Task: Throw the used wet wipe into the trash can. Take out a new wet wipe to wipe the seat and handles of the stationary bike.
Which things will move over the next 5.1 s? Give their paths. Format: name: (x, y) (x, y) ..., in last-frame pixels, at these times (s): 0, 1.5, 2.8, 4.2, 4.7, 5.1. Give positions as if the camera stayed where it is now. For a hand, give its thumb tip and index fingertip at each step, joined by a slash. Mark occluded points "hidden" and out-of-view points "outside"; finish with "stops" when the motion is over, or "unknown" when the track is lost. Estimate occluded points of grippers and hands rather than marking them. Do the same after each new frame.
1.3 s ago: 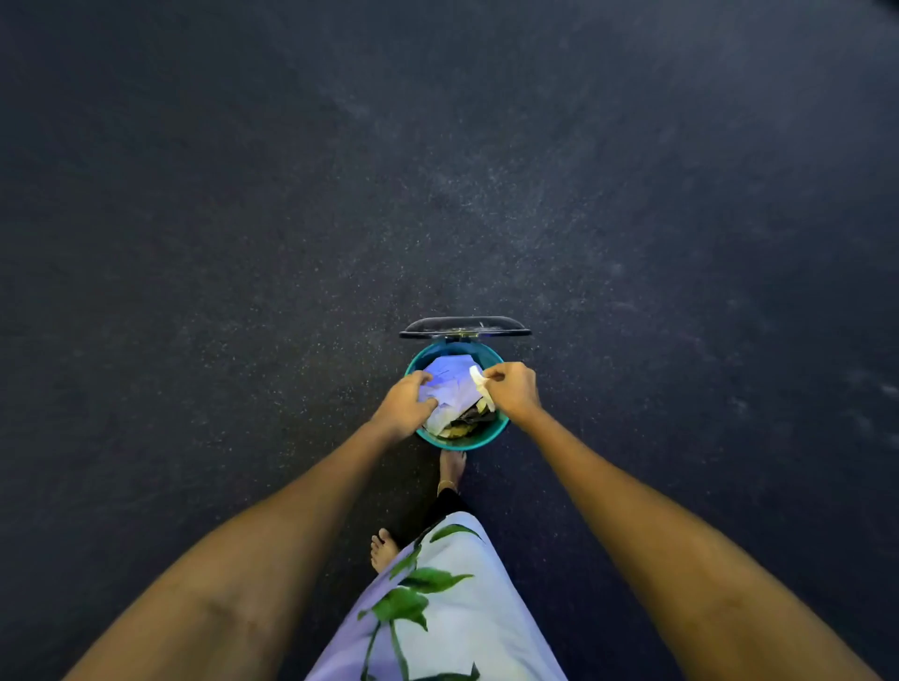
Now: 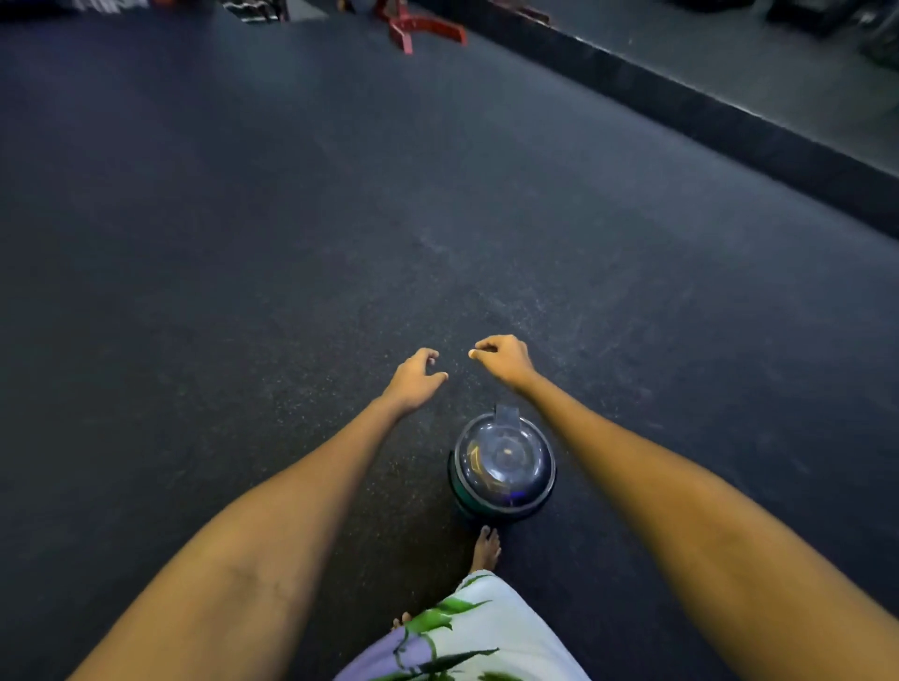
left hand: (441, 376)/(431, 358) outside outside outside outside outside
right hand: (468, 352)/(473, 352) outside outside outside outside outside

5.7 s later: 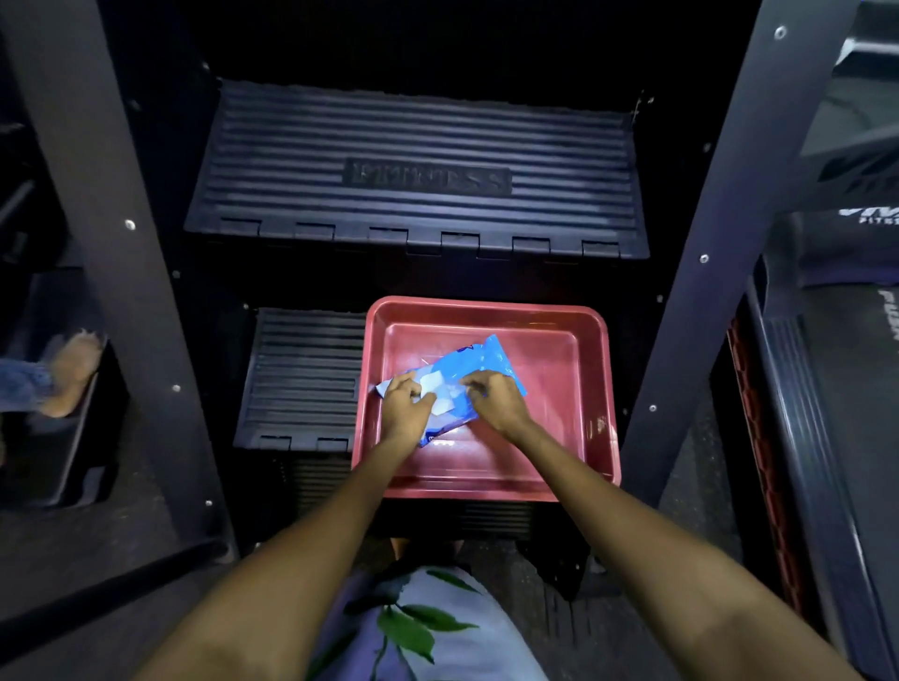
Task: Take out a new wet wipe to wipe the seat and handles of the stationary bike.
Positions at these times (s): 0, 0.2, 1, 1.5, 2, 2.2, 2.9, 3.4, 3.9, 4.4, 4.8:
blue wet wipe packet: (452, 386) (451, 387) (448, 388) (448, 388) (448, 390) (449, 388) (446, 399) (448, 415) stops
fresh white wet wipe: hidden hidden hidden hidden (471, 396) (471, 404) (473, 386) (451, 388) (452, 391) (455, 415) (483, 446)
left hand: (424, 399)/(420, 402) (421, 402)/(416, 403) (426, 395)/(419, 397) (428, 398)/(420, 401) (431, 396)/(423, 401) (434, 395)/(426, 398) (444, 390)/(441, 393) (435, 382)/(428, 395) (430, 397)/(427, 384) (429, 407)/(433, 403) (415, 439)/(444, 445)
right hand: (477, 391)/(463, 387) (461, 392)/(449, 389) (472, 378)/(475, 377) (467, 393)/(467, 388) (485, 387)/(491, 373) (479, 399)/(484, 401) (482, 379)/(487, 382) (475, 389)/(471, 390) (478, 388)/(476, 383) (475, 409)/(472, 402) (487, 447)/(488, 439)

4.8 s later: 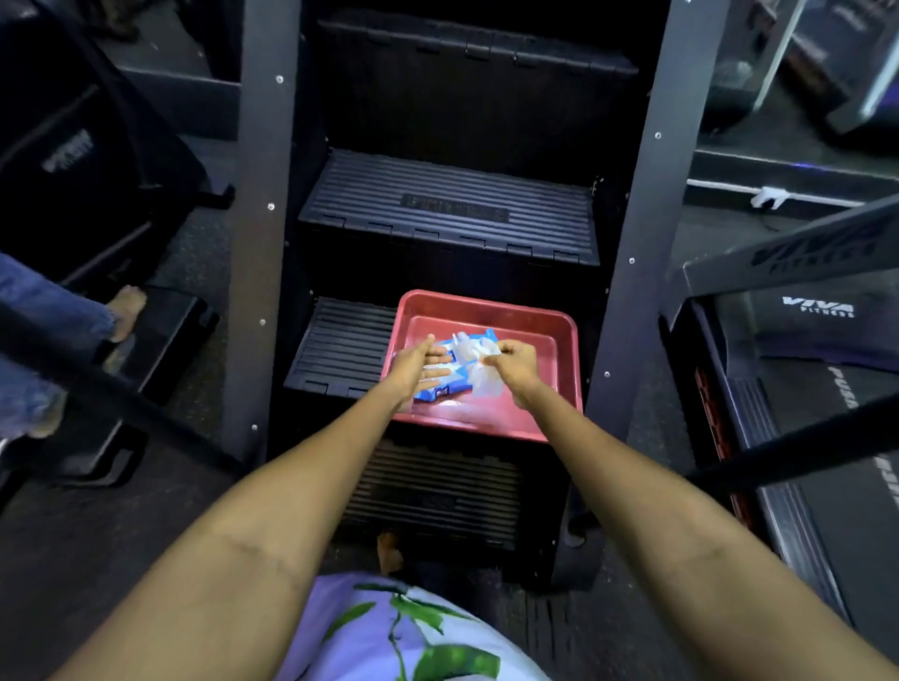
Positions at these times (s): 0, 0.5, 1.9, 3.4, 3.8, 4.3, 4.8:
fresh white wet wipe: (478, 364) (388, 415) outside hidden hidden hidden hidden
left hand: (433, 339)/(450, 355) (311, 434)/(322, 440) unknown
right hand: (481, 366)/(482, 358) (386, 416)/(379, 405) outside unknown

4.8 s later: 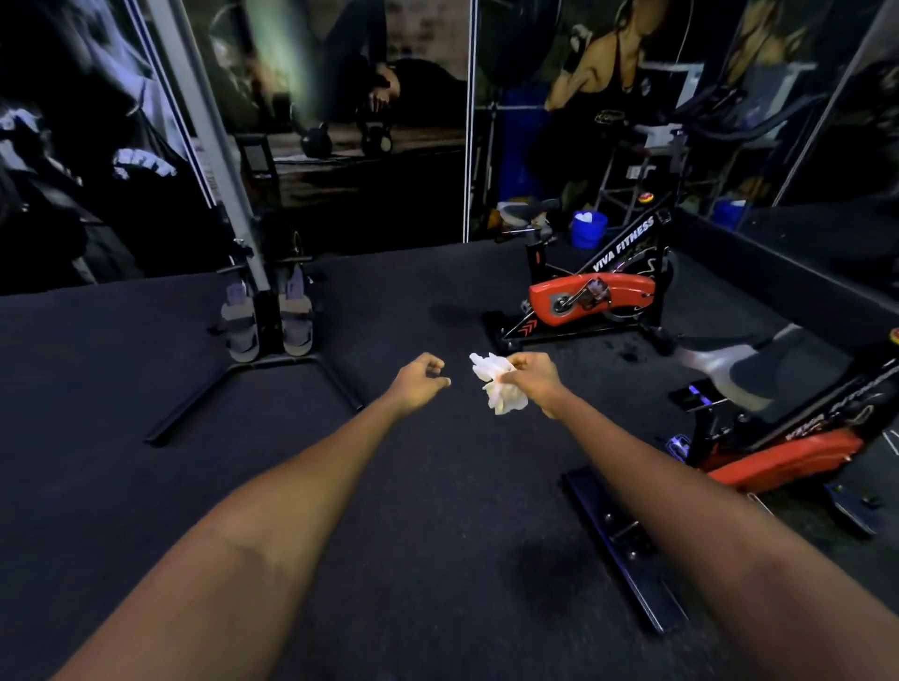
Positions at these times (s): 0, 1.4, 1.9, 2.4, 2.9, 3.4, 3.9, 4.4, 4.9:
fresh white wet wipe: (499, 383) (681, 237) (779, 242) (795, 264) (801, 269) (805, 268) (804, 276) (805, 281) (811, 289)
left hand: (447, 381)/(441, 370) (658, 242)/(661, 239) (767, 245)/(775, 245) (809, 252)/(800, 262) (796, 264)/(800, 258) (799, 262)/(797, 257) (813, 266)/(810, 261) (805, 265)/(834, 261) (813, 272)/(832, 274)
right hand: (502, 381)/(500, 379) (681, 236)/(684, 236) (781, 246)/(782, 240) (804, 260)/(805, 260) (825, 269)/(816, 266) (837, 263)/(829, 258) (842, 271)/(829, 268) (838, 286)/(836, 299) (813, 297)/(832, 299)

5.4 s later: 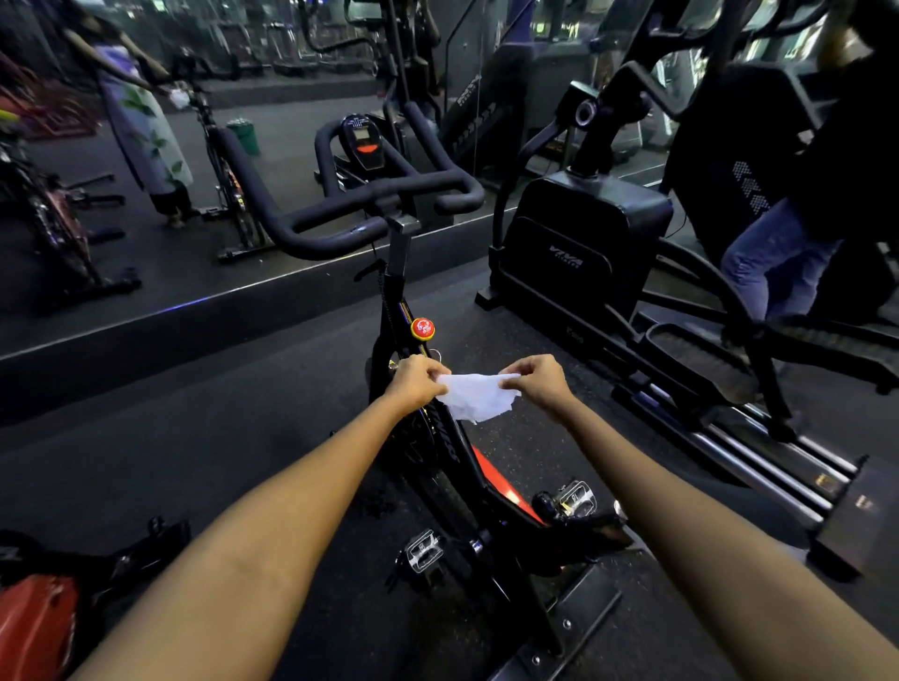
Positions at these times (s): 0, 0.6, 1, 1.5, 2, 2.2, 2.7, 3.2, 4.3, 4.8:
fresh white wet wipe: (476, 395) (486, 384) (500, 384) (544, 403) (596, 422) (662, 447) (798, 530) (769, 561) (746, 532) (778, 515)
left hand: (441, 387)/(445, 377) (460, 365)/(471, 374) (470, 386)/(479, 379) (513, 416)/(535, 402) (576, 433)/(606, 396) (622, 440)/(638, 401) (667, 487)/(653, 469) (659, 476)/(660, 457) (657, 470)/(659, 447) (656, 469)/(658, 446)
right hand: (503, 387)/(501, 380) (500, 382)/(505, 378) (539, 392)/(531, 386) (564, 401)/(576, 371) (598, 423)/(600, 423) (661, 452)/(662, 453) (801, 549)/(790, 541) (770, 570)/(768, 557) (760, 534)/(742, 523) (811, 537)/(784, 510)

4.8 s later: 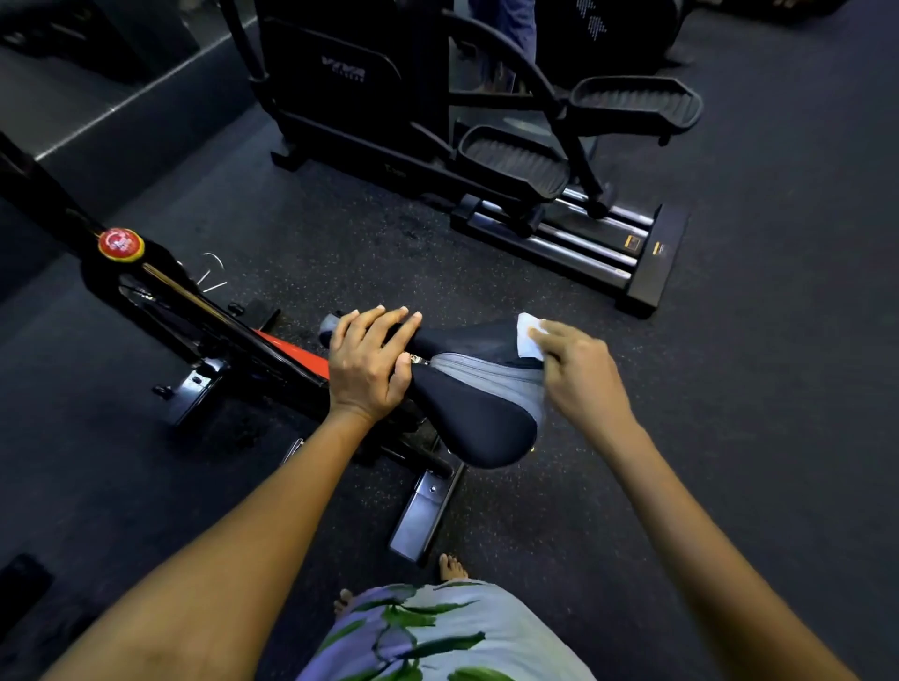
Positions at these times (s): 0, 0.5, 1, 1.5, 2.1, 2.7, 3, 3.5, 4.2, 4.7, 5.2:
fresh white wet wipe: (531, 337) (513, 331) (495, 329) (506, 365) (460, 414) (427, 398) (498, 435) (518, 340) (403, 333) (331, 319) (328, 332)
left hand: (402, 341)/(409, 308) (402, 341)/(408, 308) (402, 343)/(410, 308) (403, 347)/(411, 315) (405, 348)/(412, 320) (404, 350)/(407, 324) (400, 346)/(396, 325) (387, 343)/(377, 316) (366, 332)/(363, 311) (328, 329)/(340, 297) (326, 312)/(351, 313)
right hand: (557, 349)/(537, 328) (523, 344)/(509, 339) (506, 341)/(493, 335) (510, 389)/(499, 369) (468, 450)/(453, 430) (450, 440)/(429, 413) (501, 453)/(494, 432) (526, 357)/(520, 325) (416, 352)/(403, 335) (337, 336)/(331, 320) (326, 349)/(331, 350)

